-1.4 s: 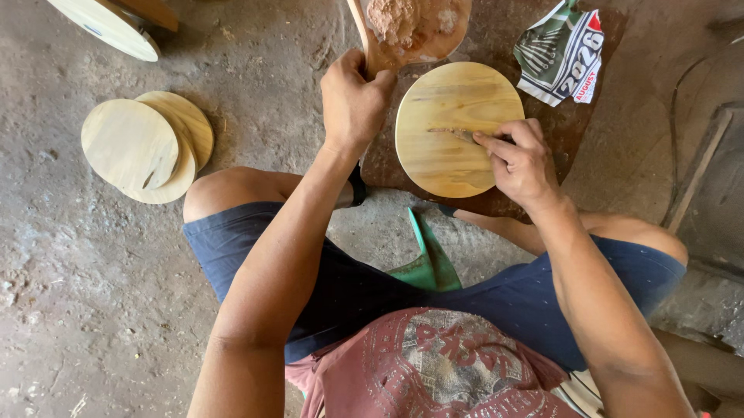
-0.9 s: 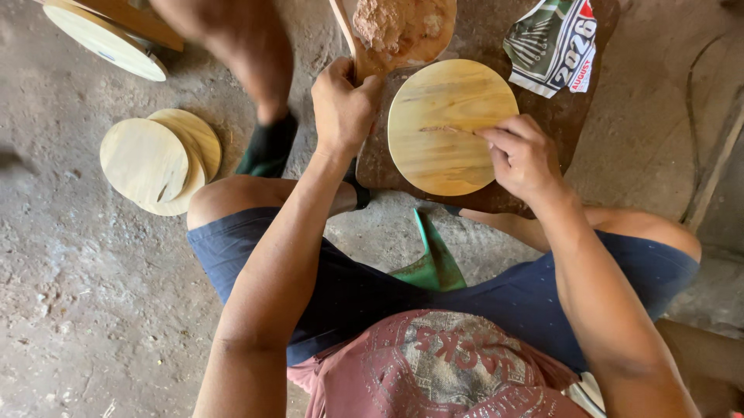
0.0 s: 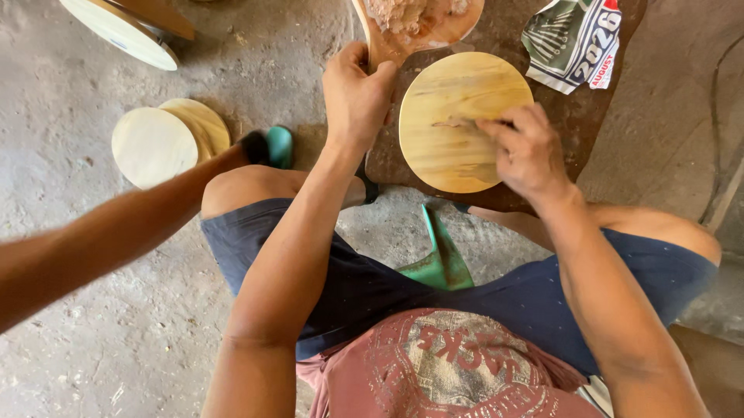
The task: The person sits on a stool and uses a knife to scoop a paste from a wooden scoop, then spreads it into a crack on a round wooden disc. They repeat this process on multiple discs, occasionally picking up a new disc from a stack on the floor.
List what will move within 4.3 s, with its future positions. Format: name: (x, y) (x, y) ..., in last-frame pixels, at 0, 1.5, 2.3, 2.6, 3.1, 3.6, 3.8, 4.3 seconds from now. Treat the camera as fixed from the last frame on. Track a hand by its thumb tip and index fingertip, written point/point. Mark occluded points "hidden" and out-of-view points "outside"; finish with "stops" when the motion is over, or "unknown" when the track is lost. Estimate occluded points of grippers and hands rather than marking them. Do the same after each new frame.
wooden scoop with paste: (416, 17) (414, 29) outside outside (397, 10) (402, 17) (403, 16) (408, 17)
knife: (474, 123) (475, 134) (466, 74) (495, 94) (464, 125) (484, 109) (461, 127) (462, 150)
left hand: (386, 65)/(384, 71) (385, 70)/(385, 76) (416, 89)/(403, 90) (406, 84)/(397, 71) (378, 67)/(370, 68) (380, 71)/(370, 80) (381, 72)/(374, 75) (382, 69)/(378, 73)
right hand: (502, 134)/(482, 122) (502, 148)/(485, 134) (476, 91)/(474, 66) (499, 106)/(496, 88) (489, 138)/(473, 126) (502, 121)/(484, 110) (488, 140)/(467, 129) (478, 156)/(463, 145)

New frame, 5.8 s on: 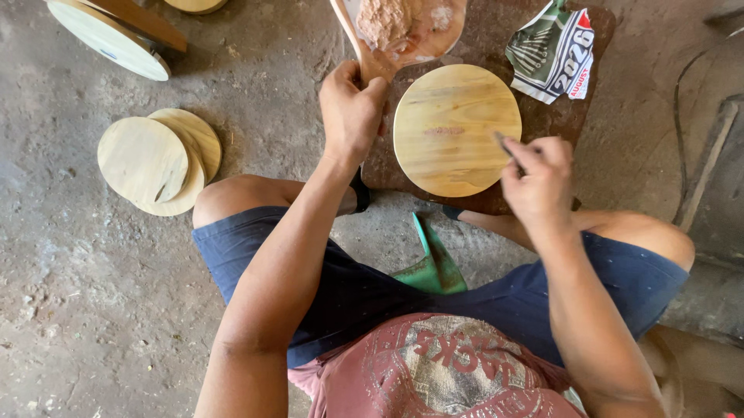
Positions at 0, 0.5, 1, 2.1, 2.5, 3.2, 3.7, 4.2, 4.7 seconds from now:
wooden scoop with paste: (405, 26) (424, 13) (431, 11) stops
knife: (508, 151) (500, 17) (486, 37) stops
torn 2026 calendar page: (552, 52) (552, 52) (552, 52) (462, 158) (452, 129) (516, 149) (489, 199) (475, 200) (470, 196)
left hand: (376, 84)/(376, 89) (385, 58)/(376, 72) (378, 53)/(355, 38) (428, 111)/(434, 125) (405, 92)/(405, 103) (471, 197)/(469, 191) (464, 174)/(462, 175) (466, 184)/(463, 180) (461, 180)/(457, 180)
right hand: (513, 162)/(507, 143) (515, 28)/(512, 10) (562, 47)/(595, 37) (500, 147)/(500, 140) (506, 143)/(501, 143) (542, 137)/(548, 124) (492, 185)/(496, 162) (476, 189)/(475, 176) (470, 184)/(472, 174)

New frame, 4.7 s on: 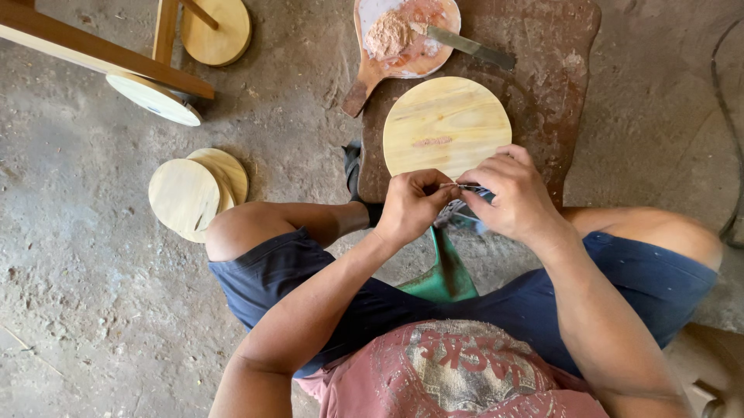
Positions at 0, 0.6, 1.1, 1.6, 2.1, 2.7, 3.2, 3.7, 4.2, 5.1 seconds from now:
torn 2026 calendar page: (464, 207) (454, 207) (457, 216) (471, 227) (460, 216) (458, 218) (446, 211) (455, 205) (461, 238) (547, 82)
paper strip printed AUGUST: hidden hidden (447, 176) (455, 193) (446, 177) (441, 162) (428, 155) (453, 157) (508, 145) (627, 118)
left hand: (455, 191)/(452, 192) (452, 181)/(447, 185) (450, 182)/(444, 192) (456, 201)/(453, 201) (453, 184)/(446, 193) (442, 182)/(439, 192) (434, 172)/(434, 182) (446, 180)/(448, 178) (457, 207)/(452, 203) (524, 28)/(509, 14)
right hand: (464, 195)/(463, 185) (461, 199)/(463, 182) (457, 197)/(461, 188) (464, 203)/(466, 191) (458, 211)/(459, 191) (458, 199)/(464, 199) (456, 200)/(459, 200) (463, 195)/(472, 191) (466, 208)/(467, 199) (662, 106)/(663, 109)

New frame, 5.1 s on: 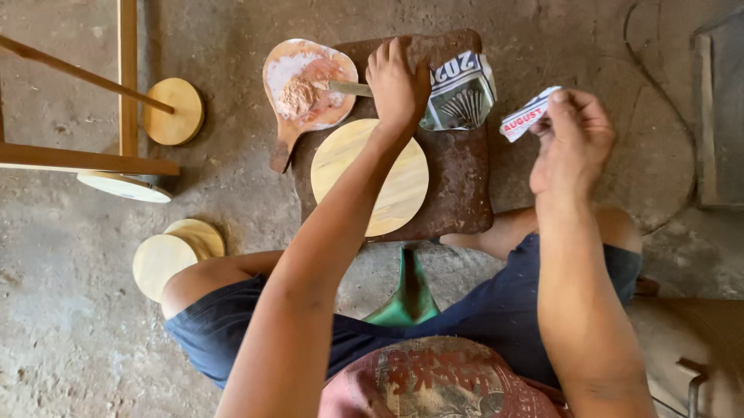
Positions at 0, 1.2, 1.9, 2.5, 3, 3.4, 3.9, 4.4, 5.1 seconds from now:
paper strip printed AUGUST: (530, 114) (352, 162) (381, 163) (383, 163) (382, 164) (386, 165) (381, 164) (369, 158) (368, 162)
left hand: (424, 50)/(406, 41) (348, 164)/(348, 168) (362, 170)/(358, 172) (365, 168)/(356, 174) (365, 169)/(356, 173) (361, 168)/(356, 171) (360, 171)/(347, 175) (380, 207)/(364, 169) (394, 213)/(362, 171)
right hand: (556, 98)/(558, 100) (364, 177)/(367, 173) (389, 155)/(395, 154) (391, 157)/(400, 162) (390, 159)/(398, 164) (372, 201)/(365, 170) (400, 192)/(397, 161) (379, 195)/(370, 160) (378, 191)/(374, 158)

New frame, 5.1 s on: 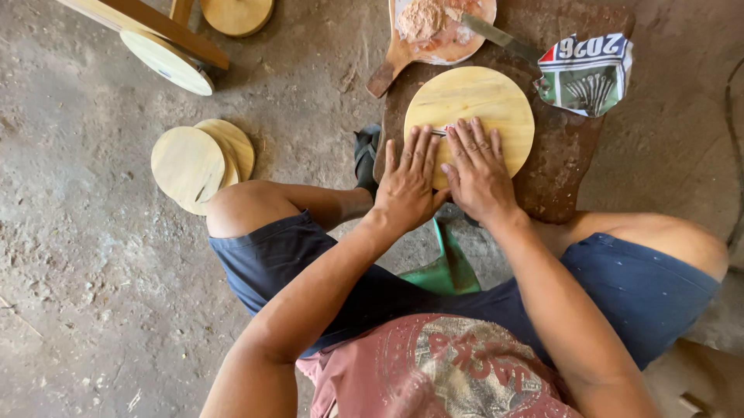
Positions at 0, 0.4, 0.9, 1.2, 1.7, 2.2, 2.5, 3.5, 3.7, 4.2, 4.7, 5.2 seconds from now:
round wooden disc: (468, 127) (468, 127) (468, 127) (456, 146) (421, 171) (418, 178) (200, 173) hidden hidden (164, 85) stops
round wooden disc: (187, 165) (187, 165) (187, 165) (187, 165) (187, 165) (187, 165) (187, 165) (187, 165) (187, 165) (192, 178) (129, 178) (198, 123)
left hand: (454, 190)/(435, 137) (429, 194)/(402, 128) (413, 177)/(422, 137) (435, 200)/(432, 154) (348, 160)/(361, 166) (359, 187)/(362, 179) (169, 189)/(177, 183) (149, 98)/(144, 103) (186, 191)/(183, 201) (183, 195)/(162, 207) (88, 213)/(83, 216) (143, 164)/(160, 167)
right hand: (446, 163)/(452, 127) (457, 154)/(478, 114) (492, 157)/(512, 127) (500, 147)/(517, 133) (554, 119)/(536, 125) (501, 149)/(501, 141) (456, 178)/(455, 164) (380, 171)/(379, 147) (333, 178)/(323, 162) (384, 179)/(374, 166) (413, 184)/(404, 173) (411, 182)/(404, 172)

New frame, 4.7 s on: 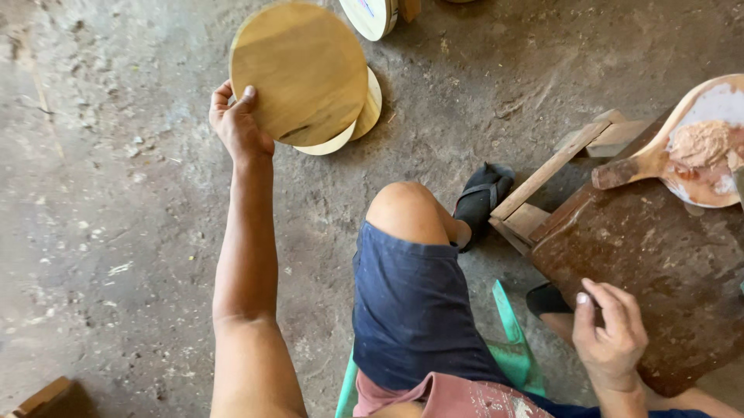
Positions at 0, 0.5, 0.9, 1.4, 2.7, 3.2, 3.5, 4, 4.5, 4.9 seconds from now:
knife: (738, 172) (738, 172) (738, 172) (738, 172) (738, 172) (725, 232) outside outside outside (729, 348)
round wooden disc: (299, 73) (397, 68) (410, 133) stops
round wooden disc: (325, 139) (325, 139) (325, 139) (320, 119) (613, 300) (632, 307) outside (621, 295) (633, 304) (610, 301)
left hand: (249, 86)/(238, 82) (329, 74)/(336, 86) (341, 132)/(345, 148) (312, 161)/(317, 156) (587, 355)/(626, 315) (608, 356)/(649, 336) (670, 356)/(719, 345) (605, 251)/(597, 216) (627, 269)/(623, 226) (637, 297)/(653, 256)
right hand: (584, 296)/(589, 284) (594, 299)/(599, 290) (577, 286)/(580, 276) (576, 308)/(584, 296) (678, 299)/(711, 290) (733, 238)/outside outside outside/(742, 352) (723, 319)/outside (701, 316)/(708, 303)

